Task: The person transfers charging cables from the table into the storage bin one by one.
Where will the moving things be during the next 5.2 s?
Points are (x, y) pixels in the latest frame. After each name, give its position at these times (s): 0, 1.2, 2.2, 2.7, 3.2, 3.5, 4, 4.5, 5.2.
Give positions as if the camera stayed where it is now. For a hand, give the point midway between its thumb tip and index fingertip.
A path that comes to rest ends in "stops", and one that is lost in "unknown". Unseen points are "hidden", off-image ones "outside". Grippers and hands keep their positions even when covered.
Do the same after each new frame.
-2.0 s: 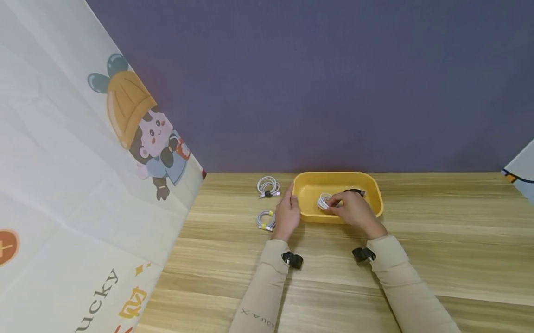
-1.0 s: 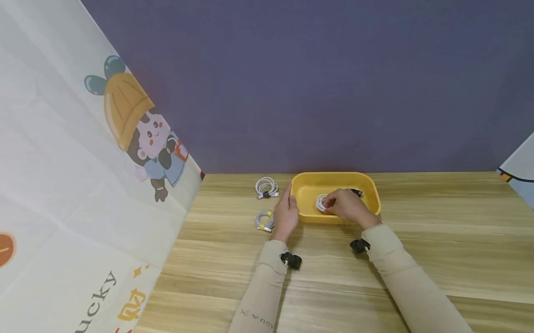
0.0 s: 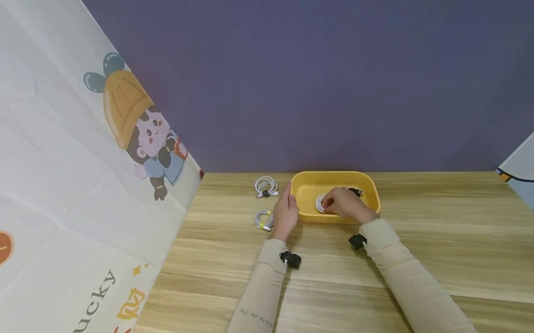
left hand: (293, 188) (294, 187) (294, 188) (294, 188) (294, 188) (294, 188) (294, 188) (294, 188) (279, 188)
right hand: (328, 213) (351, 187) (379, 184) (379, 190) stops

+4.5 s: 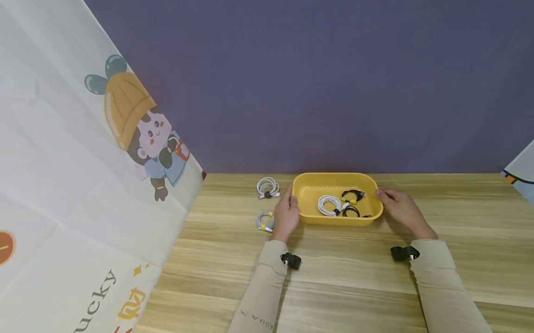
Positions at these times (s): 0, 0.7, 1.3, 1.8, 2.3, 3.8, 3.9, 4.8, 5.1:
coiled gray cable with yellow ties: (266, 221) (266, 221) (266, 221) (266, 221) (267, 221) (268, 215) (268, 214) stops
left hand: (295, 189) (280, 189) (266, 206) (264, 215) (264, 217) (264, 211) (264, 211) (266, 207) (266, 206)

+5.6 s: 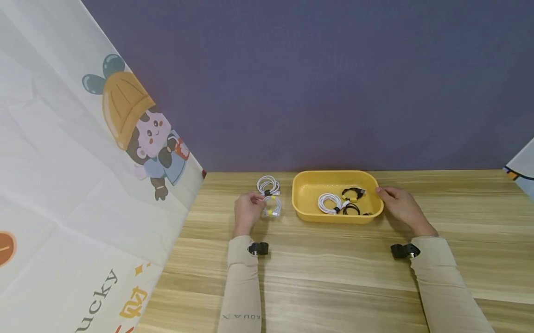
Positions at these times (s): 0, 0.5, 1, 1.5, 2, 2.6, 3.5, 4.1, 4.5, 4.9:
coiled gray cable with yellow ties: (270, 206) (272, 203) (275, 201) (279, 200) (281, 198) (285, 197) (293, 196) (300, 197) (304, 198) (304, 208)
left hand: (267, 202) (267, 199) (270, 197) (273, 196) (275, 195) (279, 194) (286, 192) (294, 192) (297, 193) (299, 200)

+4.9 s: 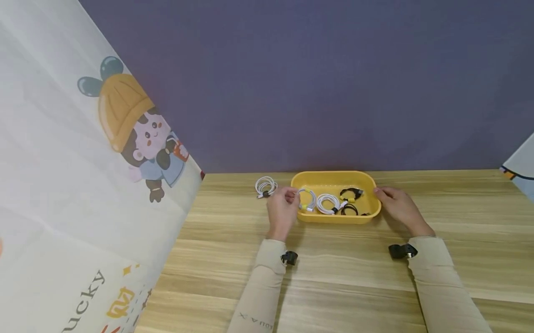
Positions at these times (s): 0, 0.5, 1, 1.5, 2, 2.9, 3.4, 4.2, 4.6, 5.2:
coiled gray cable with yellow ties: (306, 201) (307, 206) (307, 207) (305, 208) stops
left hand: (300, 194) (303, 198) (305, 197) (303, 200) (299, 206) (303, 204) (304, 204) (305, 199) (303, 191) (275, 188)

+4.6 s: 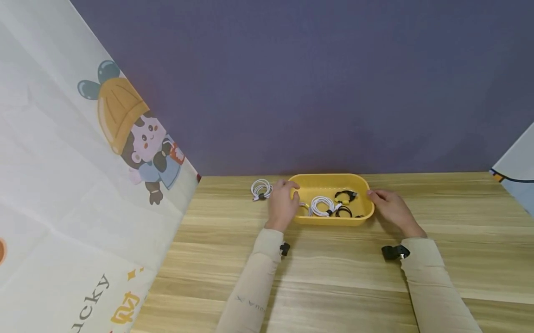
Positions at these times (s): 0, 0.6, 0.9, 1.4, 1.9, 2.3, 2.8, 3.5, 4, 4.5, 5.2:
left hand: (300, 190) (273, 188) (267, 192) (269, 195) stops

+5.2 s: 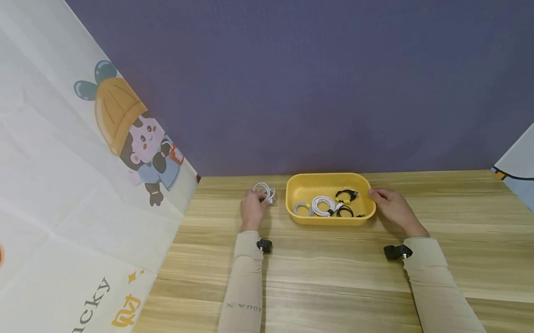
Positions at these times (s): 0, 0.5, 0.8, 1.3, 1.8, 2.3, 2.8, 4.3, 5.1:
coiled white cable with black tie: (264, 192) (265, 191) (265, 190) (267, 189) (267, 188) (266, 186) (269, 185) (276, 184) (280, 184)
left hand: (271, 199) (271, 198) (272, 197) (272, 196) (273, 195) (273, 193) (275, 192) (282, 191) (287, 190)

